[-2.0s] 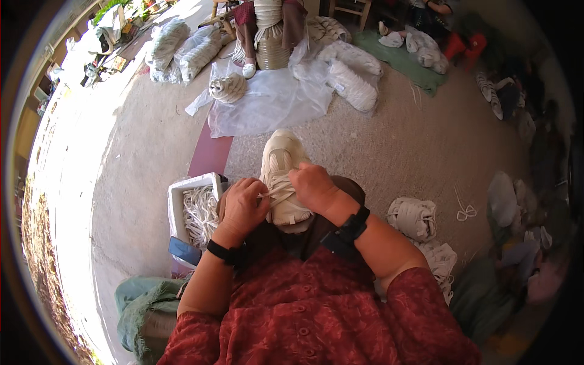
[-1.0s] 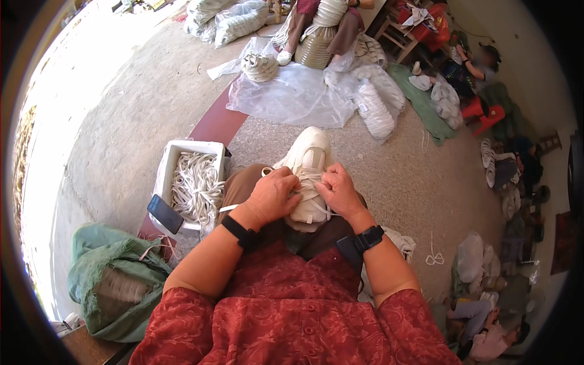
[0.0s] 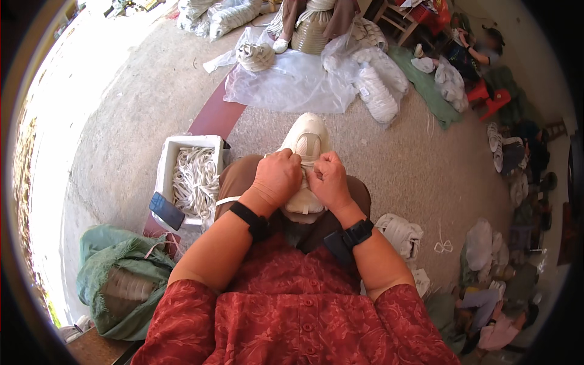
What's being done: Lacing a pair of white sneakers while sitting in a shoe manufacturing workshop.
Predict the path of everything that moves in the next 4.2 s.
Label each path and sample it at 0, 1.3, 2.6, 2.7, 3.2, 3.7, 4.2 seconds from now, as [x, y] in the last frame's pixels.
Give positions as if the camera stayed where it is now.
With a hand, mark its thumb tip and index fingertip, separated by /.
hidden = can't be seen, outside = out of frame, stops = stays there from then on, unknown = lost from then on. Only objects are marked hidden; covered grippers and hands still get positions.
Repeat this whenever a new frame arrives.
left hand: [296, 168]/[293, 166] [294, 166]/[292, 167] [300, 177]/[289, 175] [299, 175]/[287, 174] [283, 172]/[280, 175] [285, 177]/[282, 170] [286, 160]/[284, 173]
right hand: [311, 171]/[318, 175] [319, 164]/[320, 164] [304, 166]/[319, 171] [306, 167]/[320, 169] [311, 177]/[321, 164] [322, 192]/[332, 180] [318, 197]/[328, 186]

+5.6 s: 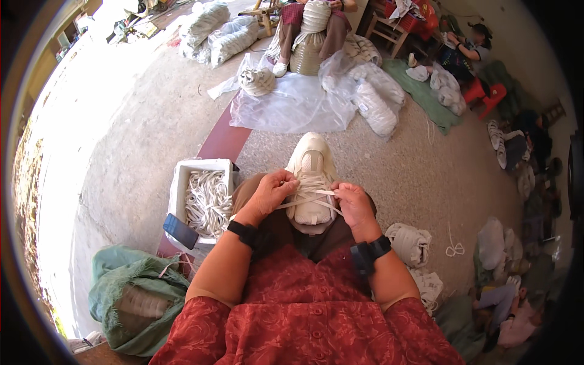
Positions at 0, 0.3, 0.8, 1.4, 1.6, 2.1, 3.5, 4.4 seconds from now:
white sneaker upper: [312, 182] [313, 182] [314, 183] [315, 184] [313, 183] [314, 183] [319, 191] [319, 191]
white shoelace: [312, 190] [314, 190] [315, 190] [317, 189] [311, 189] [314, 190] [321, 219] [335, 191]
left hand: [296, 184]/[295, 185] [296, 189]/[292, 182] [298, 200]/[293, 191] [295, 193]/[289, 192] [271, 181]/[267, 179] [298, 201]/[295, 197] [296, 276]/[295, 268] [323, 199]/[322, 201]
right hand: [333, 193]/[337, 199] [355, 192]/[358, 197] [356, 187]/[359, 189] [335, 213]/[340, 205] [334, 212]/[339, 208] [332, 212]/[338, 212] [331, 243]/[327, 224] [500, 182]/[495, 180]

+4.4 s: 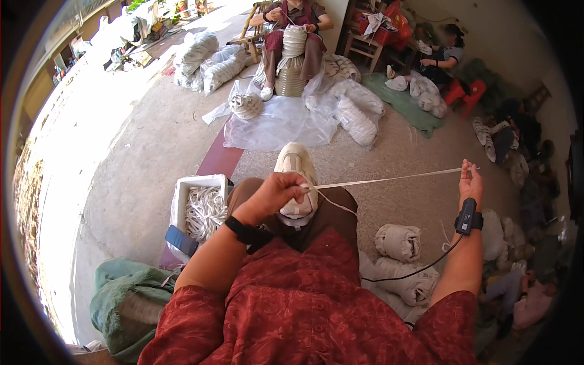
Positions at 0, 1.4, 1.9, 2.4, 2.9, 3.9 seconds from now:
white shoelace: [315, 187] [295, 187] [297, 186] [298, 185] stops
left hand: [301, 190]/[301, 192] [283, 202]/[281, 201] [284, 197]/[279, 201] [283, 197]/[279, 199] [281, 199]/[280, 198] [287, 193]/[290, 189]
right hand: [476, 163]/[471, 162] [319, 203]/[319, 207] [317, 204]/[317, 208] [317, 202]/[317, 207] [316, 205]/[316, 208] [319, 201]/[316, 203]

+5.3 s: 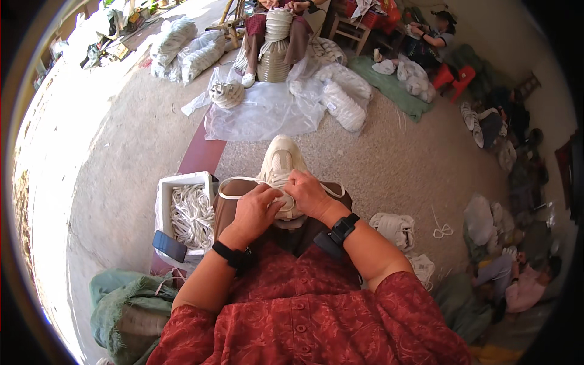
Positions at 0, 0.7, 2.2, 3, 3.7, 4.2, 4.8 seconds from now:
left hand: [281, 205]/[279, 200] [268, 189]/[268, 186] [264, 185]/[260, 186] [279, 213]/[274, 211] [278, 194]/[276, 194] [251, 193]/[251, 191] [242, 198]/[240, 199]
right hand: [292, 194]/[292, 193] [296, 197]/[296, 186] [290, 191]/[285, 183] [300, 200]/[297, 184] [299, 196]/[295, 189] [308, 200]/[304, 192] [336, 183]/[333, 188]

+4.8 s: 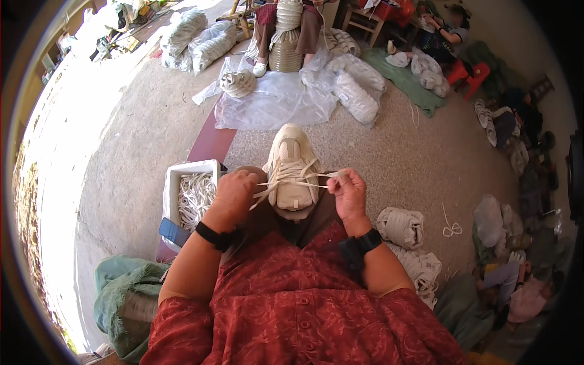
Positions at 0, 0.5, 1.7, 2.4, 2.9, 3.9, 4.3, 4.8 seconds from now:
left hand: [247, 185]/[246, 187] [182, 204]/[184, 197] [277, 184]/[277, 180] [274, 180]/[272, 176] [283, 185]/[279, 181] [281, 183]/[280, 181] [279, 182]/[279, 178] [279, 183]/[284, 179]
right hand: [345, 174]/[342, 178] [385, 203]/[389, 200] [309, 183]/[308, 177] [307, 185]/[310, 179] [303, 183]/[307, 179] [307, 184]/[306, 185] [308, 180]/[308, 178] [326, 187]/[327, 187]

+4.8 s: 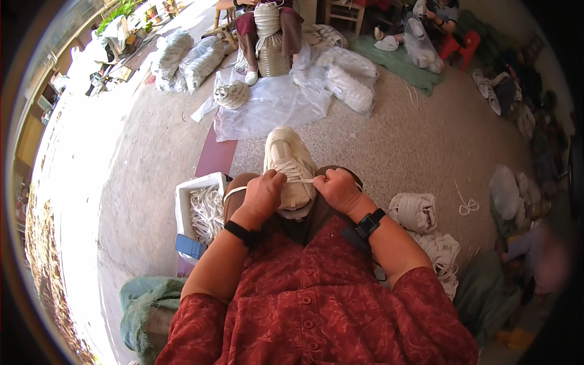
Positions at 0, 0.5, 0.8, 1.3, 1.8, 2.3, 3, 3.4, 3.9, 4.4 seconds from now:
left hand: [277, 186]/[281, 181] [276, 185]/[277, 183] [276, 184]/[273, 184] [269, 182]/[268, 181] [283, 182]/[281, 181] [279, 190]/[276, 190] [210, 205]/[210, 204] [158, 245]/[159, 246] [204, 222]/[204, 229] [270, 186]/[266, 187]
right hand: [323, 182]/[324, 182] [301, 178]/[306, 177] [307, 178]/[308, 176] [319, 178]/[323, 175] [301, 181]/[306, 179] [311, 182]/[315, 183] [360, 176]/[362, 176] [440, 192]/[441, 194] [409, 202]/[411, 203] [307, 174]/[313, 176]

